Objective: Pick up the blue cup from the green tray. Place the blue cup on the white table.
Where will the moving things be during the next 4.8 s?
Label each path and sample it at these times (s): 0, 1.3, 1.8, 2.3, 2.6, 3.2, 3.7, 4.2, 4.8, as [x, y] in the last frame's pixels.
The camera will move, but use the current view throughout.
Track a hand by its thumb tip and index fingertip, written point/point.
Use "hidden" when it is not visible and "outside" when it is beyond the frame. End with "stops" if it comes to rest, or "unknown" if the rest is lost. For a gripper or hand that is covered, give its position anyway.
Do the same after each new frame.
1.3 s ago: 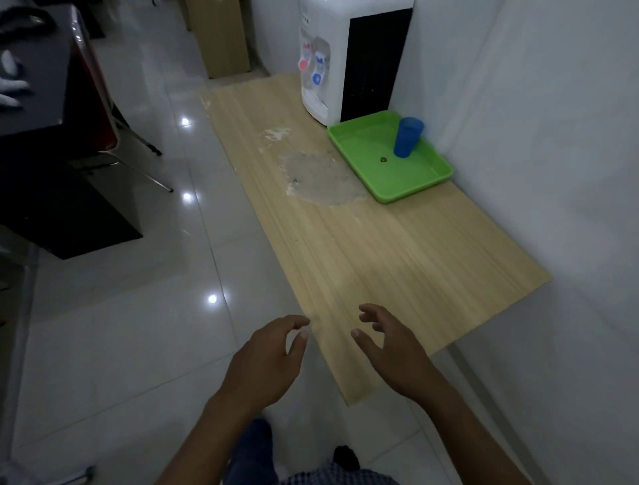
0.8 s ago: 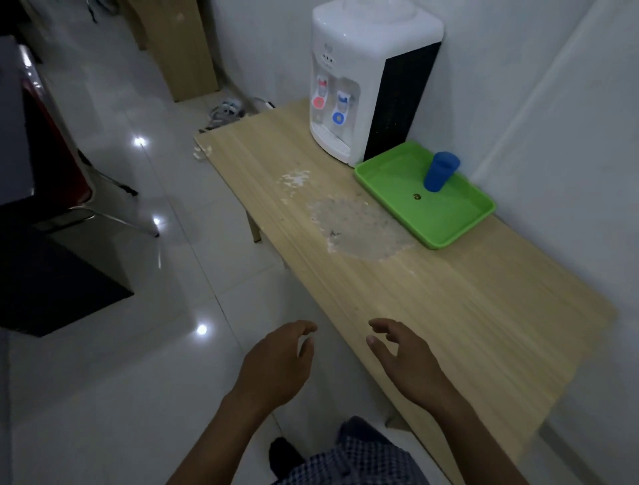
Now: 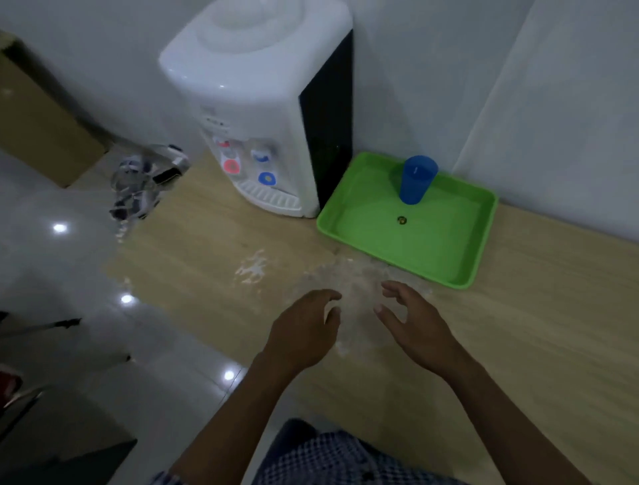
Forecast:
blue plastic cup: [417, 180] [430, 182] [431, 177] [434, 187] [432, 204] [442, 333] outside outside hidden
left hand: [338, 305]/[340, 290] [406, 161]/[405, 163] [389, 171]/[403, 179] [408, 181]/[419, 182] [408, 197]/[420, 201] [417, 316]/[433, 327] outside outside unknown
right hand: [375, 305]/[381, 283] [408, 181]/[436, 167] [410, 167]/[437, 158] [404, 173]/[436, 161] [394, 187]/[430, 168] [394, 309]/[455, 311] outside outside unknown

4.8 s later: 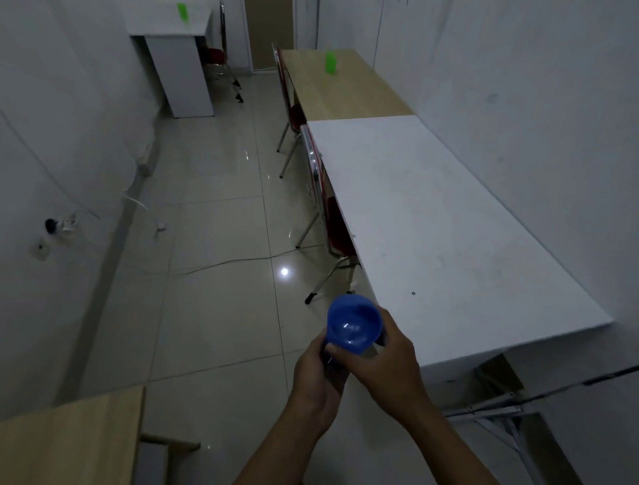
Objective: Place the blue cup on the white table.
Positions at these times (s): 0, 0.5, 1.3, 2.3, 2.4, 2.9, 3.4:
blue plastic cup: [352, 324] [335, 249] [376, 174] [396, 154] [399, 153] [404, 152] [404, 159]
left hand: [332, 337]/[346, 329] [320, 263]/[331, 262] [361, 182]/[371, 183] [379, 178]/[373, 166] stops
right hand: [330, 351]/[354, 303] [316, 256]/[337, 227] [362, 174]/[379, 161] [387, 154]/[400, 152] [389, 153]/[403, 152] [394, 155]/[407, 149] [393, 161]/[405, 158]

